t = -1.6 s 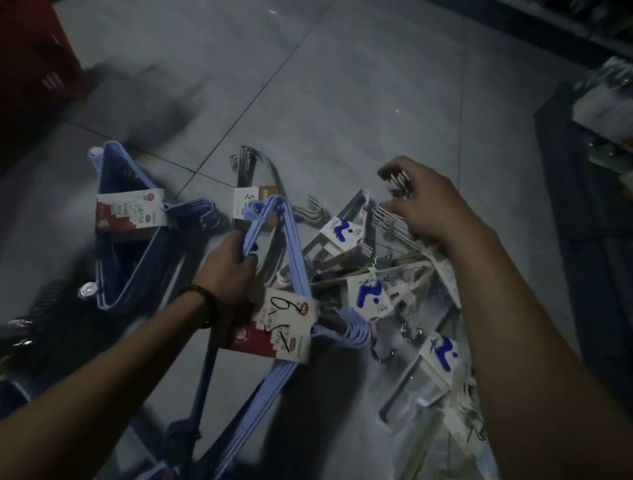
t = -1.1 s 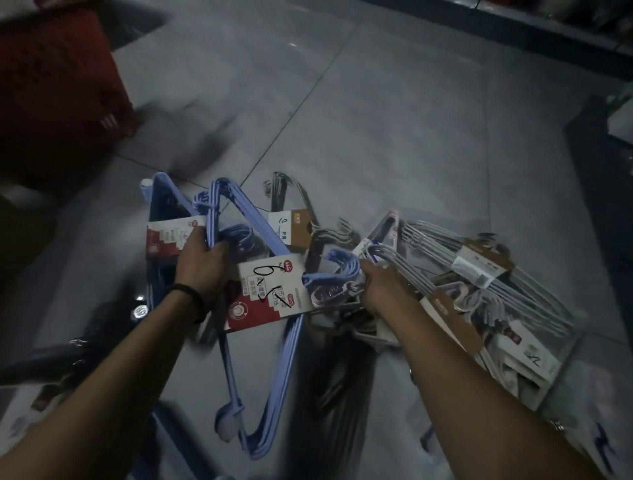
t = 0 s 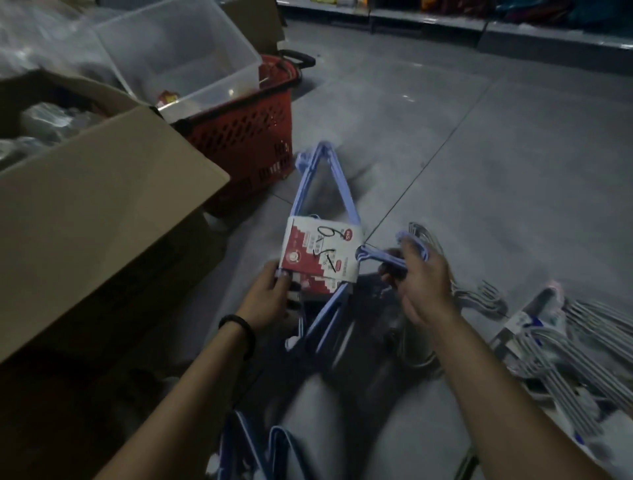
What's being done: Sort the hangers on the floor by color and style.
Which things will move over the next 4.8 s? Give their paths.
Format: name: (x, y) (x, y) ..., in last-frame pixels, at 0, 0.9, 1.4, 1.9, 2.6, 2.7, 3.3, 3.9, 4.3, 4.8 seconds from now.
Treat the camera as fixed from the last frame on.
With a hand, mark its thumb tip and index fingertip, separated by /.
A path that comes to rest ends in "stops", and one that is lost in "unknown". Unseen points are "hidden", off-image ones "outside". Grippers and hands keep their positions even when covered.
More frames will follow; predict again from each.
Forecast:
blue hanger pack with red and white label: (321, 249) (322, 270) (324, 276) (327, 269) (322, 269) stops
grey hanger pack with brown and white label: (593, 406) (593, 406) (593, 406) (593, 406) outside outside (626, 356) (556, 237) (500, 277) (464, 266)
left hand: (288, 269)/(295, 263) (308, 310)/(310, 272) (298, 310)/(298, 277) (318, 305)/(303, 275) outside outside outside (517, 283)/(526, 247) (528, 319)/(509, 295) (459, 323)/(456, 303)
right hand: (404, 240)/(395, 241) (392, 260)/(400, 262) (408, 293)/(409, 284) (431, 305)/(422, 295) outside outside outside outside/(625, 252) (542, 309)/(523, 290) (487, 320)/(479, 296)

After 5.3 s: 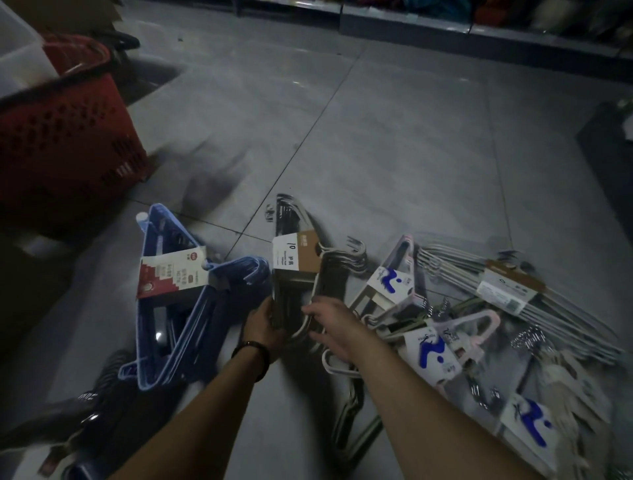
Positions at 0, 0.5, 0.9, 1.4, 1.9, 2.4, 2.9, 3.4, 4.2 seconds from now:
pastel hanger pack with blue swoosh label: (432, 354) (432, 354) (450, 359) (468, 388) outside hidden outside outside outside
left hand: (294, 327)/(290, 306) (325, 339)/(302, 309) (380, 368)/(371, 328) (404, 398)/(391, 373) outside outside outside outside outside
right hand: (304, 312)/(305, 307) (375, 297)/(370, 290) (474, 343)/(488, 348) (467, 350)/(462, 359) (440, 457)/(445, 462) outside outside outside/(321, 458) outside

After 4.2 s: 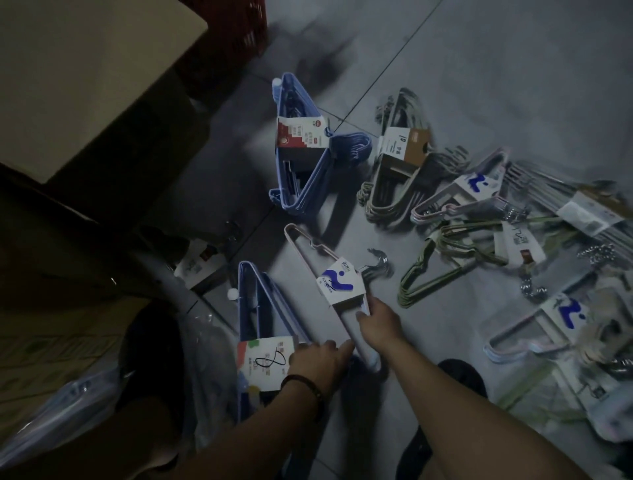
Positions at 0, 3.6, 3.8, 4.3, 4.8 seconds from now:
pastel hanger pack with blue swoosh label: (568, 314) (554, 255) (504, 255) (429, 246) (361, 289)
left hand: (342, 368)/(346, 342) (509, 342)/(514, 341) (466, 343)/(471, 347) (402, 340)/(409, 345) (341, 294)/(336, 290)
right hand: (359, 313)/(360, 300) (524, 390)/(521, 390) (515, 364)/(507, 369) (436, 258)/(431, 263) (379, 293)/(372, 291)

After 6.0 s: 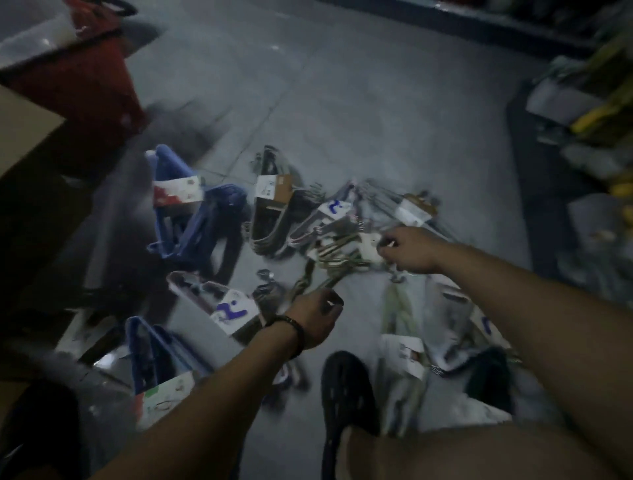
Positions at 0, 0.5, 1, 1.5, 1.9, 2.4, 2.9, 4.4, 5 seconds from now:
pastel hanger pack with blue swoosh label: (487, 327) (487, 327) (492, 317) (533, 302) (523, 208) (251, 235) (232, 303) (225, 301) (221, 300)
pastel hanger pack with blue swoosh label: (335, 208) (335, 208) (335, 208) (335, 208) (335, 208) (335, 208) (335, 208) (334, 209) (343, 190)
left hand: (339, 305)/(341, 305) (459, 348)/(451, 347) (458, 350)/(451, 351) (460, 341)/(457, 348) (461, 297)/(455, 305) (250, 273)/(259, 272) (239, 334)/(235, 319) (263, 318)/(242, 283) (228, 299)/(219, 285)
right hand: (379, 251)/(381, 257) (468, 369)/(461, 372) (455, 348)/(443, 349) (520, 331)/(517, 328) (549, 297)/(536, 281) (311, 314)/(316, 309) (280, 353)/(268, 339) (282, 254)/(294, 242) (302, 177)/(317, 165)

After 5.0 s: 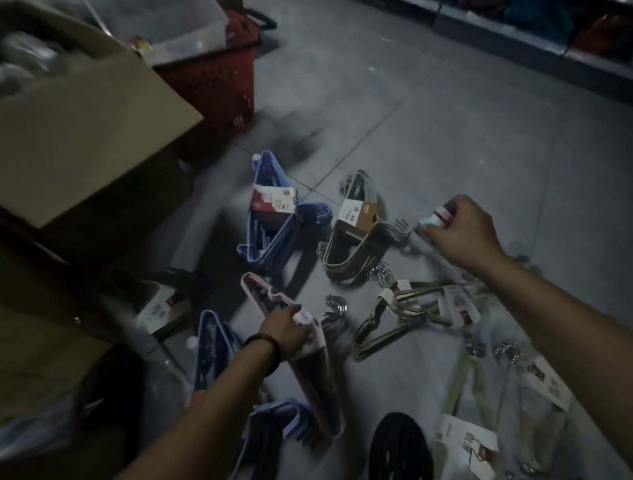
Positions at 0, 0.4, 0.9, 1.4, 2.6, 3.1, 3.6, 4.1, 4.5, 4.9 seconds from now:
pastel hanger pack with blue swoosh label: (305, 329) (282, 394) hidden hidden hidden hidden hidden hidden hidden hidden
pastel hanger pack with blue swoosh label: (450, 242) (359, 256) (293, 329) (298, 334) hidden hidden hidden hidden hidden hidden
beige hanger pack with white and red label: (162, 308) (162, 308) (162, 308) (162, 308) (156, 304) (151, 286) (291, 251) (526, 330) (515, 388) (484, 396)
left hand: (308, 327)/(299, 307) (309, 298)/(316, 308) (302, 369)/(292, 362) (296, 372)/(293, 360) (183, 383)/(188, 387) (146, 325)/(150, 328) (310, 399)/(316, 399) (470, 445)/(466, 456) outside (436, 479)/(435, 471)
right hand: (422, 225)/(443, 216) (363, 374)/(384, 366) (337, 446)/(334, 445) (350, 446)/(348, 430) (266, 365)/(270, 366) (268, 356)/(273, 354) (418, 242)/(402, 263) (549, 328)/(547, 339) (555, 406)/(548, 421) (524, 400)/(527, 413)

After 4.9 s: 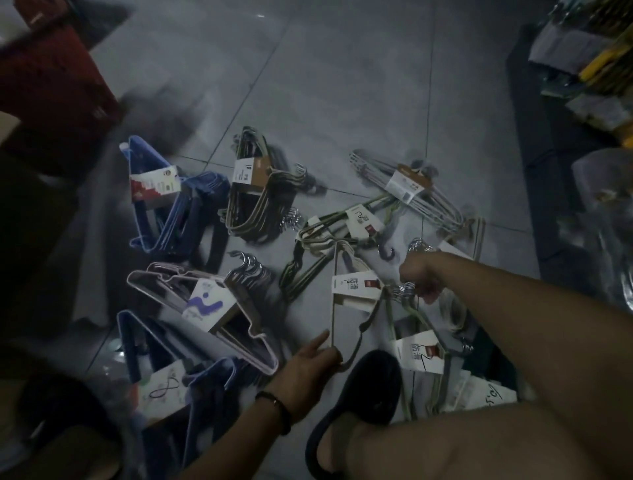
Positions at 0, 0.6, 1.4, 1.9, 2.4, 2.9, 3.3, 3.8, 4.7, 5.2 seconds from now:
beige hanger pack with white and red label: (356, 287) (341, 249) (333, 258) (333, 257) (335, 232) (335, 232) (335, 232) (335, 232) (333, 268) (311, 293)
beige hanger pack with white and red label: (457, 259) (457, 259) (454, 262) (445, 232) (379, 241) (335, 263) (346, 206) (335, 228) (337, 268) (311, 290)
left hand: (339, 365)/(342, 361) (340, 323)/(342, 319) (336, 326)/(339, 290) (339, 322)/(340, 299) (360, 246)/(368, 242) (325, 265)/(328, 253) (321, 196)/(330, 180) (328, 231)/(318, 210) (323, 262)/(318, 255) (311, 278)/(290, 287)
right hand: (409, 279)/(411, 288) (367, 265)/(368, 267) (437, 303)/(448, 302) (445, 259)/(444, 275) (378, 279)/(376, 287) (384, 256)/(380, 257) (404, 207)/(405, 191) (394, 220)/(389, 217) (379, 257)/(378, 252) (343, 277)/(338, 274)

